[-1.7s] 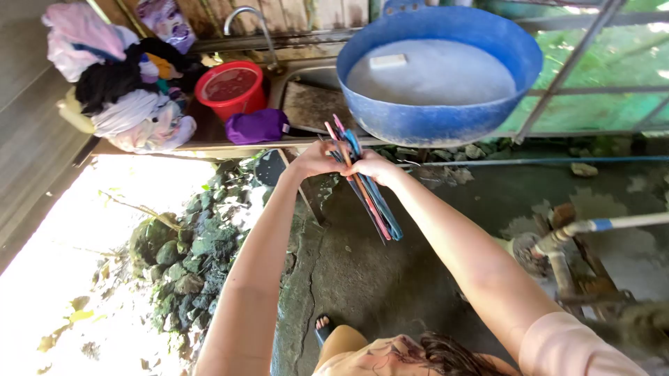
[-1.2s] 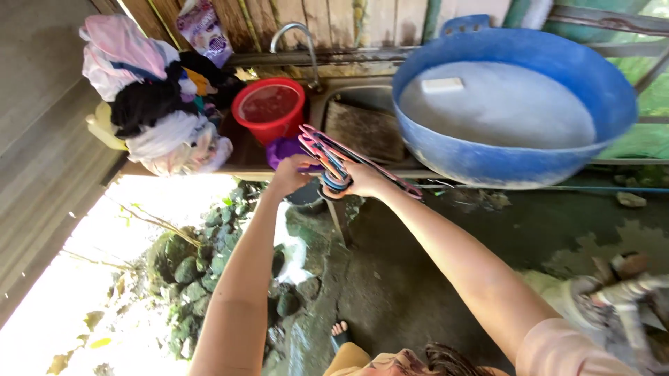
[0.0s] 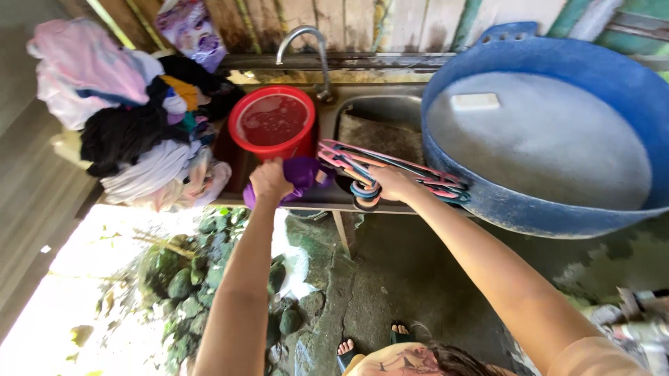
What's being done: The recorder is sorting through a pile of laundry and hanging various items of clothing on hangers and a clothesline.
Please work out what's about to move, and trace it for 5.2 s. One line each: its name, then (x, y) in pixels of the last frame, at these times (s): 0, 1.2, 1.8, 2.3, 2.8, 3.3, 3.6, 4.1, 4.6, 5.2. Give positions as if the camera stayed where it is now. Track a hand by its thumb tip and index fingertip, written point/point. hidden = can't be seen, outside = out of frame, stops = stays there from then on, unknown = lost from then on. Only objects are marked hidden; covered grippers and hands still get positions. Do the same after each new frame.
bunch of plastic hangers: (387, 172) (341, 183) (344, 191) stops
purple shirt: (293, 179) (270, 181) (255, 224) (232, 310) outside outside outside outside outside outside
light pink hanger: hidden hidden (312, 164) (272, 241) (262, 354) outside outside outside outside outside
left hand: (285, 185)/(279, 167) (262, 184)/(249, 167) (235, 231)/(214, 217) (211, 293)/(186, 293) (227, 360)/(209, 374) outside outside outside outside outside
right hand: (375, 189)/(376, 179) (329, 195)/(328, 191) (301, 181)/(286, 176) (251, 253)/(241, 244) (211, 372)/(235, 348) outside outside outside outside outside

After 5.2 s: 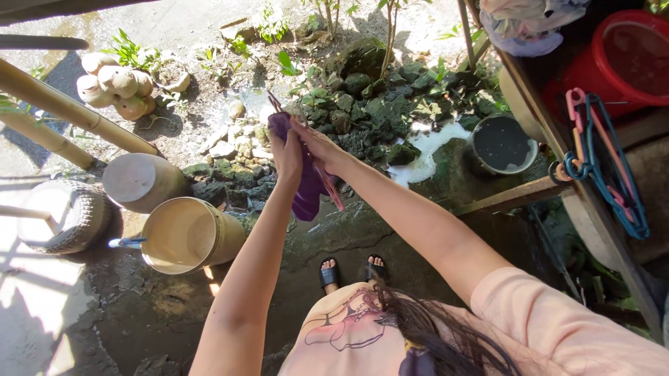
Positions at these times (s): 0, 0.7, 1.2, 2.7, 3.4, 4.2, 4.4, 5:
purple shirt: (301, 169) (317, 165) (329, 165) (308, 151) (322, 173) (334, 164) (343, 155) (328, 156)
light pink hanger: (311, 155) (280, 109) (280, 109) (336, 105) (307, 83) (339, 140) (336, 128) (360, 125)
left hand: (292, 129)/(284, 129) (286, 147)/(262, 138) (288, 142)/(289, 146) (249, 133)/(267, 156) (301, 134)/(308, 115) (304, 180)/(298, 155) (323, 147)/(319, 147) (277, 143)/(281, 147)
right hand: (291, 124)/(292, 130) (308, 127)/(301, 125) (326, 119)/(318, 117) (326, 83)/(329, 89) (320, 128)/(322, 102) (315, 82)/(321, 92) (317, 81)/(332, 91) (346, 77)/(357, 88)

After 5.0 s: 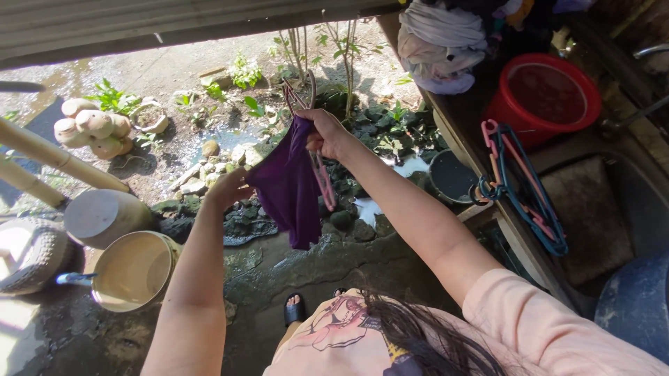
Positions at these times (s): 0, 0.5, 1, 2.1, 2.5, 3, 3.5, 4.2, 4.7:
purple shirt: (291, 183) (267, 194) (231, 195) (253, 195) (216, 199) (219, 211) (230, 217) (210, 216) (118, 280)
light pink hanger: (314, 151) (284, 133) (286, 150) (285, 120) (218, 130) (189, 167) (195, 148) (124, 167) outside
left hand: (246, 173)/(250, 178) (225, 153)/(218, 143) (201, 118)/(210, 126) (246, 126)/(238, 130) (175, 149)/(169, 154) (135, 191)/(128, 193) (156, 156)/(142, 168) (69, 211)/(65, 197) outside
right hand: (298, 111)/(308, 119) (287, 135)/(308, 149) (296, 136)/(295, 139) (265, 172)/(251, 149) (276, 179)/(267, 166) (268, 158)/(265, 154) (240, 159)/(230, 138) (159, 149)/(164, 148) outside/(10, 207)

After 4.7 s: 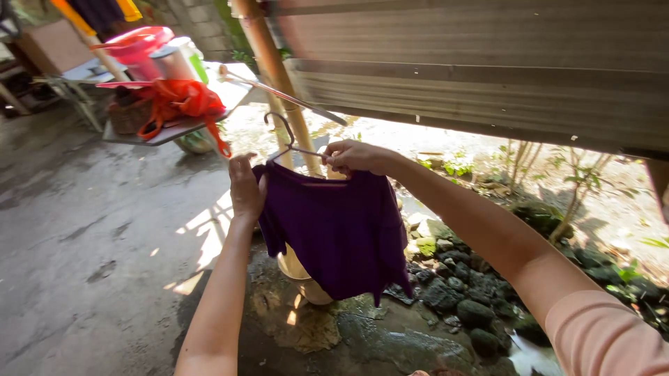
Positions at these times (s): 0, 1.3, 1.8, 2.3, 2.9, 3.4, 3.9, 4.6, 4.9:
purple shirt: (334, 232) (184, 120) (153, 75) (138, 43) (162, 59) (177, 88) (131, 85) (169, 64) (169, 64)
light pink hanger: (301, 162) outside outside outside outside outside outside outside hidden
left hand: (266, 171)/(258, 156) outside outside outside outside outside outside (241, 110)/(227, 79) (331, 165)/(327, 133)
right hand: (326, 161)/(326, 165) outside outside outside outside outside outside (241, 97)/(235, 102) (331, 138)/(327, 140)

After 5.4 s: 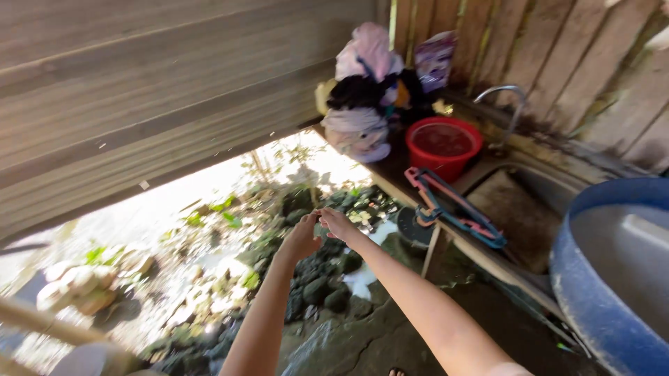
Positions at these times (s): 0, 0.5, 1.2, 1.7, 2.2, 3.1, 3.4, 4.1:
pink garment with navy trim: (369, 50) (369, 50) (369, 50) (374, 67) (372, 64) (398, 69) (397, 87) (374, 167)
left hand: (319, 237)/(314, 213) (377, 162)/(375, 143) (358, 93)/(363, 91) (351, 60)/(354, 49) (355, 66)/(354, 49) (358, 62)/(355, 46) (376, 61)/(373, 51) (366, 133)/(378, 137)
right hand: (322, 210)/(316, 214) (394, 151)/(388, 150) (398, 98)/(394, 92) (362, 69)/(377, 36) (358, 67)/(374, 36) (404, 49)/(412, 38) (407, 65)/(415, 49) (396, 148)/(401, 136)

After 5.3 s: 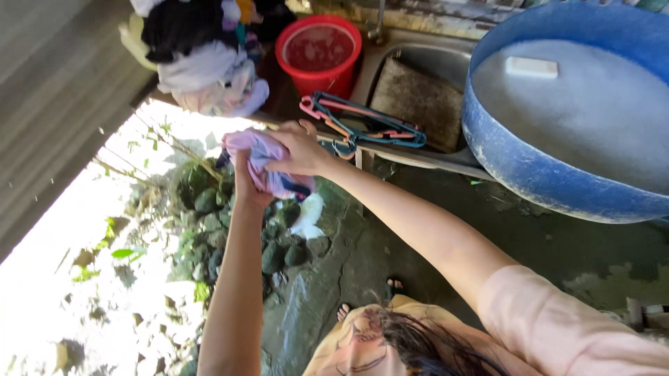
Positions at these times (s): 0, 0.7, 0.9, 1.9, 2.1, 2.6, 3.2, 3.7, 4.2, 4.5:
pink garment with navy trim: (267, 165) (293, 143) (289, 146) (211, 208) (168, 259) (126, 301) (156, 311) (148, 304) (177, 280) (172, 288)
dark teal hanger: hidden (345, 109) (342, 114) (253, 140) (226, 198) (162, 257) (163, 257) (138, 257) (128, 263) (131, 226)
left hand: (240, 147)/(263, 141) (284, 127)/(297, 128) (273, 132)/(288, 132) (177, 204)/(191, 192) (113, 271)/(141, 247) (115, 304)/(122, 302) (87, 324)/(107, 303) (99, 327)/(102, 329) (138, 287)/(154, 271) (124, 293)/(161, 287)
right hand: (269, 170)/(259, 130) (320, 136)/(322, 122) (327, 134)/(324, 129) (243, 178)/(248, 156) (198, 212)/(212, 212) (142, 275)/(149, 269) (155, 273)/(158, 266) (121, 267)/(127, 270) (89, 251)/(94, 266) (117, 236)/(135, 250)

